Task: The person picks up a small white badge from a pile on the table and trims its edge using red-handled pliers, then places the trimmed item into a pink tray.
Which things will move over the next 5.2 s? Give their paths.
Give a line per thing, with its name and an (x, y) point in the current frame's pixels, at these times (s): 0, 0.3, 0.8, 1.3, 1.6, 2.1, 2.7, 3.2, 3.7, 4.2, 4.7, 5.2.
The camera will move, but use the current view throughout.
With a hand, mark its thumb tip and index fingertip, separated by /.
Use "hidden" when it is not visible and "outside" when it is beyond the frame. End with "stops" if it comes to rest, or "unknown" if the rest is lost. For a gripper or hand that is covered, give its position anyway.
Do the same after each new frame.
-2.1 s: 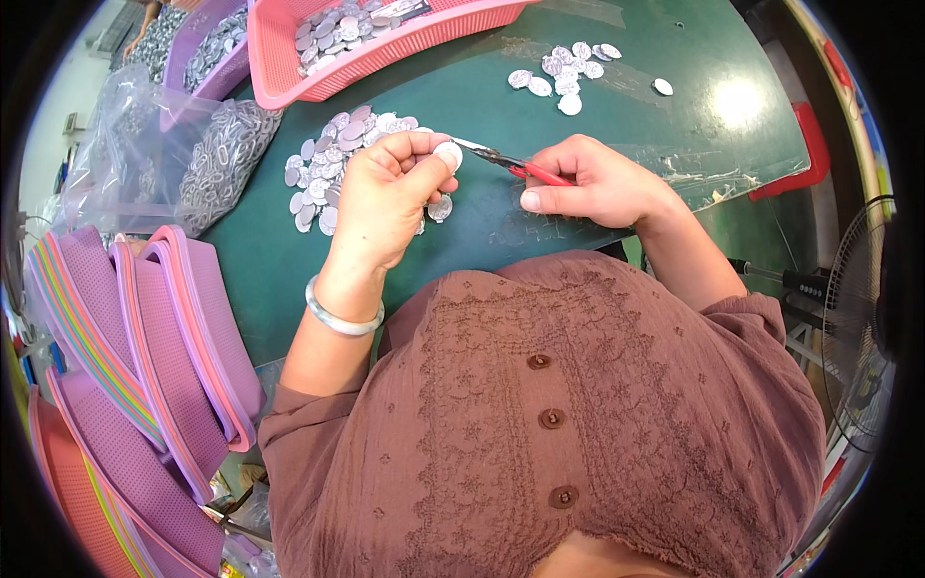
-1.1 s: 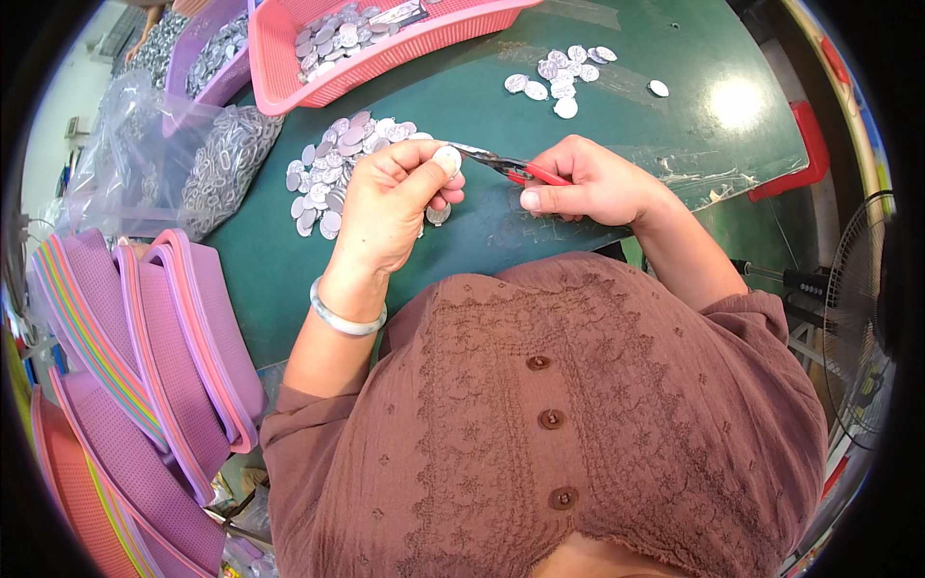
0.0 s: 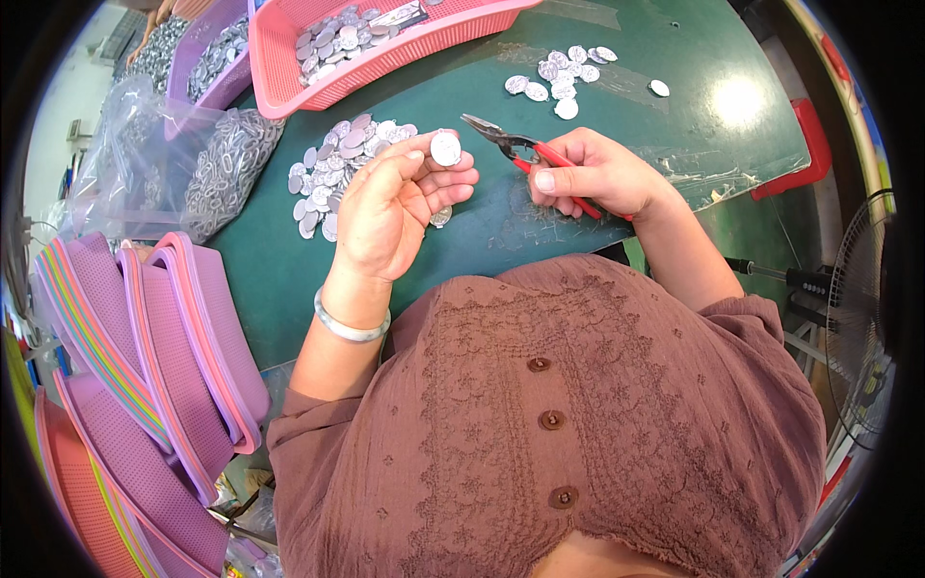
red-handled pliers: (522, 147) (523, 147) (521, 148) (522, 147) (521, 146) (519, 151) (517, 157) (515, 165) (515, 170) (512, 171) (515, 169) (517, 152)
small white oval badge: (445, 149) (444, 149) (434, 157) (415, 176) (283, 64) hidden hidden hidden hidden hidden hidden hidden
small white oval badge: (441, 215) (441, 215) (441, 215) (441, 215) (441, 215) (439, 213) (437, 153) (448, 155) (446, 157) (444, 157) (446, 160) (442, 149)
left hand: (410, 156)/(445, 141) (410, 157)/(444, 140) (397, 142)/(443, 146) (340, 126)/(450, 128) (243, 34)/(290, 24) (431, 222)/(438, 192) (444, 150)/(441, 133) (458, 153)/(457, 151) (457, 154)/(456, 155) (454, 153)/(453, 157) (455, 155)/(457, 156) (447, 148)/(454, 146)

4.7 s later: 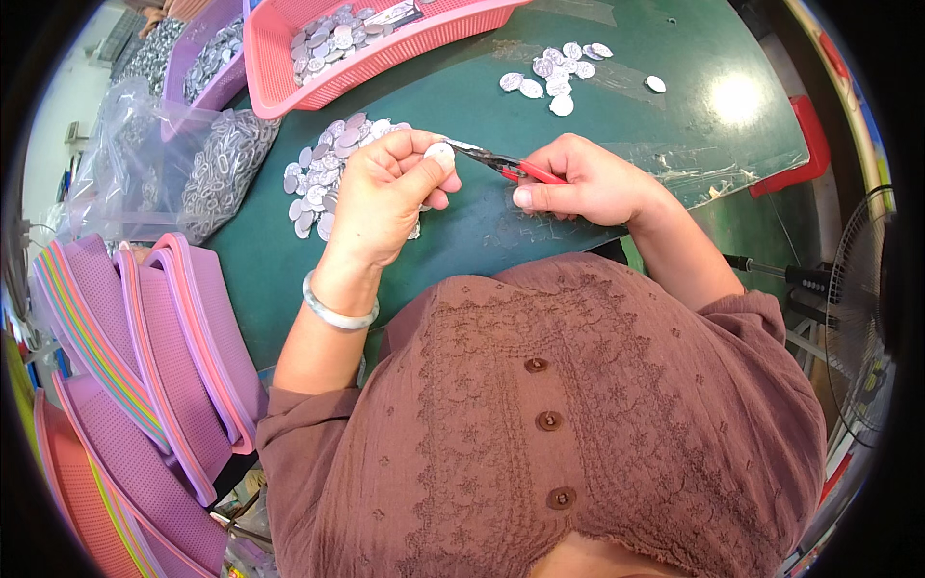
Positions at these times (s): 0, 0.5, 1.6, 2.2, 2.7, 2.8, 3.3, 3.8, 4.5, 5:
red-handled pliers: (510, 166) (512, 149) (515, 143) (515, 143) (516, 140) (518, 141) (517, 143) (516, 143) (513, 160) (510, 167)
small white oval badge: (439, 158) (436, 147) (400, 155) (394, 154) hidden hidden hidden hidden hidden hidden
small white oval badge: hidden hidden hidden hidden (417, 142) (417, 142) (419, 133) (424, 140) (436, 152) (438, 157)
left hand: (449, 152)/(452, 154) (441, 146)/(448, 144) (371, 123)/(416, 132) (333, 103)/(416, 114) (391, 96)/(385, 69) (419, 149)/(416, 123) (423, 147)/(423, 148) (423, 147)/(417, 107) (441, 146)/(448, 142) (451, 155)/(450, 152)
right hand: (517, 202)/(550, 208) (524, 183)/(534, 197) (528, 176)/(535, 192) (528, 176)/(536, 192) (530, 174)/(536, 189) (530, 174)/(536, 191) (530, 175)/(536, 192) (530, 174)/(536, 191) (525, 195)/(538, 202) (517, 203)/(549, 207)

